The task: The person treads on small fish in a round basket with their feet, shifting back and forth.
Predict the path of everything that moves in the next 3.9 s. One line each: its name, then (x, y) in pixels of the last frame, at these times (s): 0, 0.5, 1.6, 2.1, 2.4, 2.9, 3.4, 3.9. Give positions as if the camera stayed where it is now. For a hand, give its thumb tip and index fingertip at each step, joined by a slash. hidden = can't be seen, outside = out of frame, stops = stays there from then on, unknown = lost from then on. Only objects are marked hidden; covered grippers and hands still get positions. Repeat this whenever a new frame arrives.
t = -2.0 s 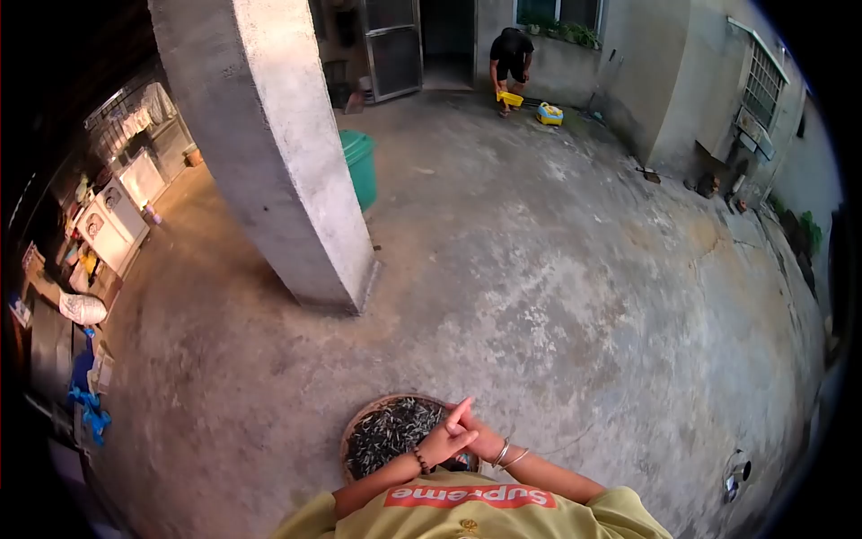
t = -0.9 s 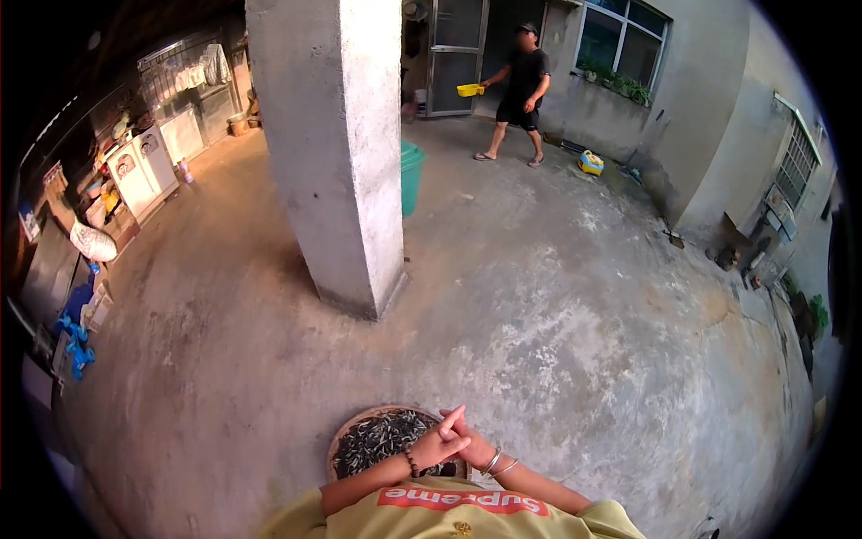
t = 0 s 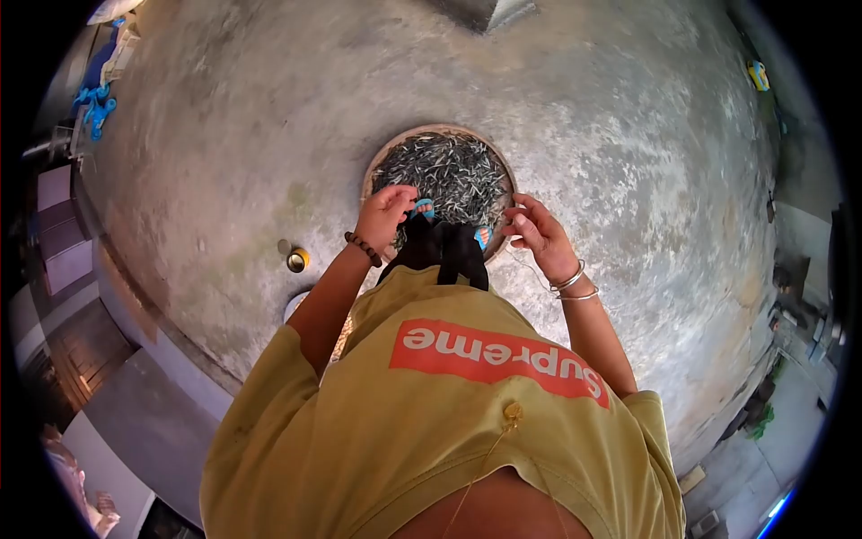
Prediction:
left hand: (406, 195)/(415, 194) (379, 204)/(388, 201) (314, 244)/(320, 236) (341, 261)/(345, 254) unknown
right hand: (523, 220)/(519, 200) (493, 223)/(490, 210) (441, 201)/(435, 186) (452, 210)/(446, 190) (470, 219)/(466, 198) (460, 211)/(457, 189) (477, 232)/(472, 210) (484, 236)/(478, 213)

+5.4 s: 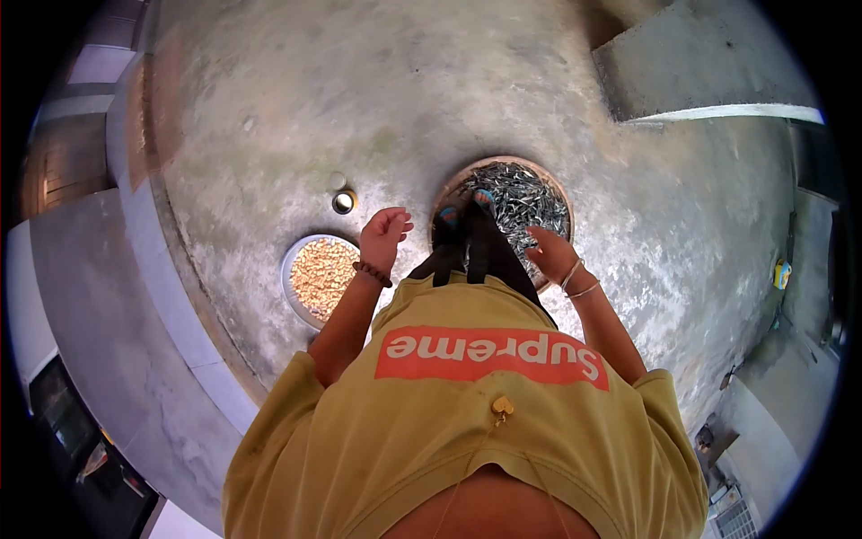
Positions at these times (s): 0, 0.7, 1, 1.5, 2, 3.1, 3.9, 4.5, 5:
left hand: (399, 220)/(403, 213) (381, 231)/(386, 224) unknown
right hand: (530, 253)/(532, 232) (512, 239)/(512, 220) (519, 241)/(520, 221) (525, 247)/(526, 228) (521, 242)/(522, 222) (529, 252)/(532, 233) (525, 249)/(526, 230) (519, 244)/(521, 224) (530, 263)/(534, 244)

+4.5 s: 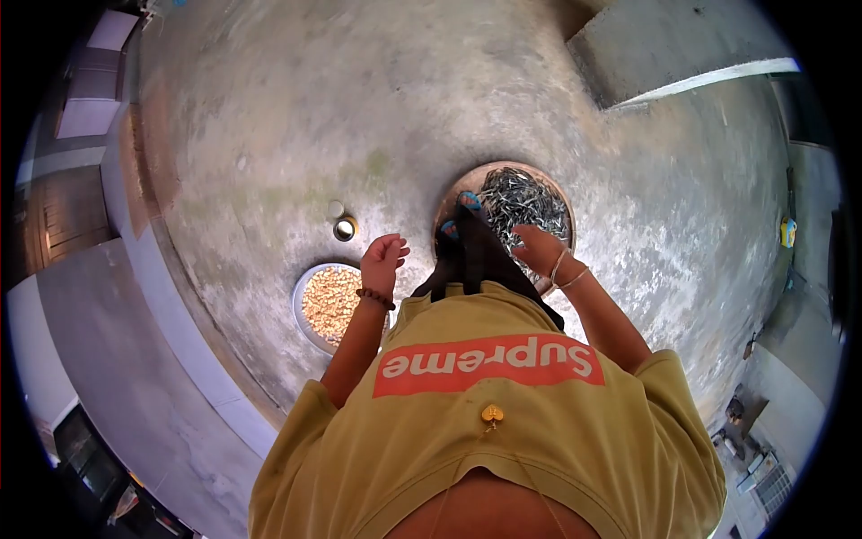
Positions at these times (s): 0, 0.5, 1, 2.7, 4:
left hand: (396, 244)/(400, 238) (408, 221)/(411, 216) (415, 225)/(419, 219) (474, 204)/(475, 201) (531, 124)/(531, 126)
right hand: (517, 251)/(516, 231) (530, 268)/(532, 248) (535, 265)/(539, 245) (574, 268)/(578, 251) (606, 220)/(611, 206)

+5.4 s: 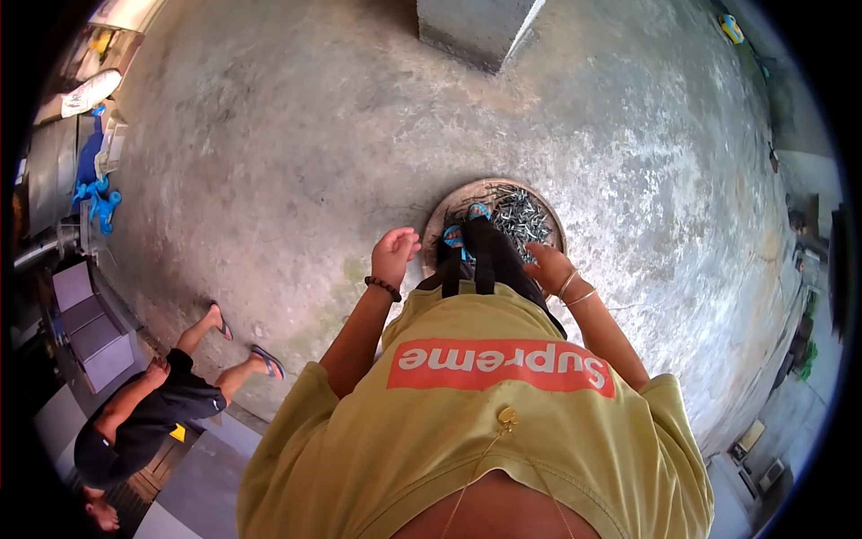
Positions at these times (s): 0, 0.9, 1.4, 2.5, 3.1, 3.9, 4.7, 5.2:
small dark fish: hidden hidden hidden hidden hidden (428, 117) (533, 262) hidden
right hand: (529, 268)/(529, 249) (531, 262)/(531, 243) (547, 234)/(544, 216) (542, 179)/(537, 165) (473, 140)/(473, 140) (432, 122)/(432, 122) (533, 267)/(532, 267) (562, 260)/(561, 258)

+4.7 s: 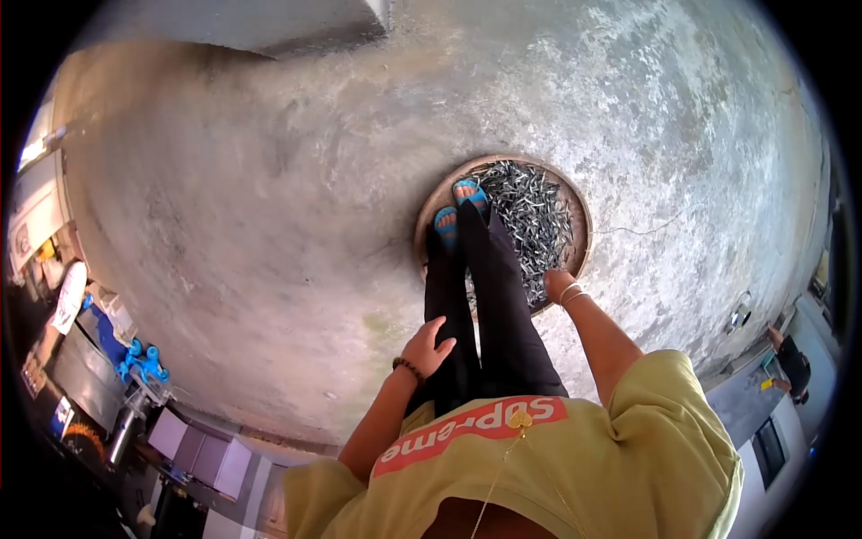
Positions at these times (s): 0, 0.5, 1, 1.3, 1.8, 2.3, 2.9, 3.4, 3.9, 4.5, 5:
left hand: (452, 343)/(443, 320) (422, 364)/(416, 340) (435, 378)/(429, 352) (483, 390)/(479, 363) (478, 404)/(474, 377) (465, 390)/(458, 368) (471, 386)/(463, 365) (478, 389)/(470, 369) (495, 367)/(486, 345) (463, 315)/(453, 294) (469, 212)/(461, 198)
right hand: (548, 283)/(548, 280) (575, 315)/(573, 307) (599, 354)/(600, 345) (608, 366)/(609, 358) (614, 377)/(614, 369) (628, 370)/(628, 363) (631, 366)/(631, 359) (616, 375)/(617, 370) (629, 375)/(629, 368) (619, 361)/(621, 355) (610, 363)/(612, 356)

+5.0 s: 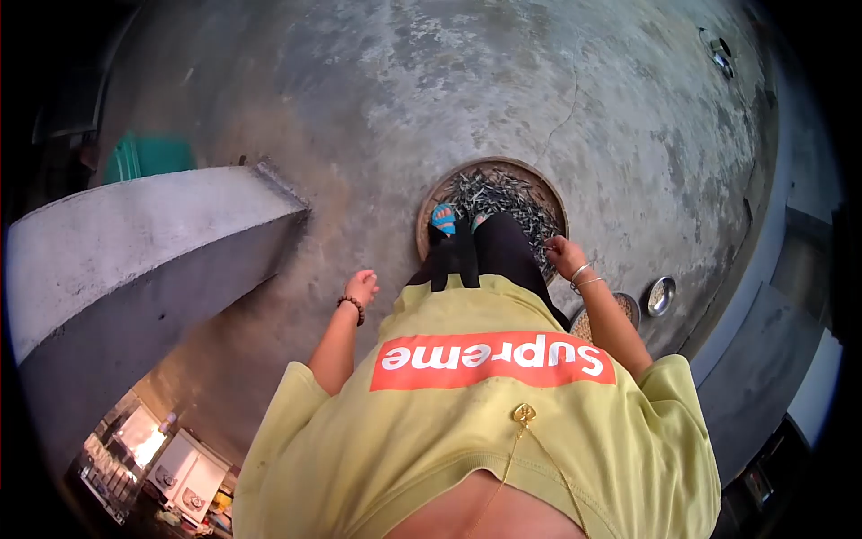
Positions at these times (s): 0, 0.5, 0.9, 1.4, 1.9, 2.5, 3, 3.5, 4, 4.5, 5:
left hand: (374, 277)/(372, 273) (382, 260)/(382, 255) (417, 234)/(415, 229) (441, 181)/(438, 179) (483, 198)/(470, 189) (498, 247)/(480, 234) (491, 225)/(480, 218) (499, 167)/(490, 161) (464, 205)/(455, 202) (498, 198)/(491, 192) (481, 161)/(473, 158)
right hand: (549, 252)/(549, 246) (560, 259)/(562, 253) (590, 240)/(591, 236) (588, 286)/(588, 284) (557, 301)/(558, 299) (576, 331)/(577, 329) (588, 303)/(589, 301) (604, 263)/(604, 261) (614, 247)/(614, 244) (585, 309)/(586, 307) (592, 277)/(593, 276)

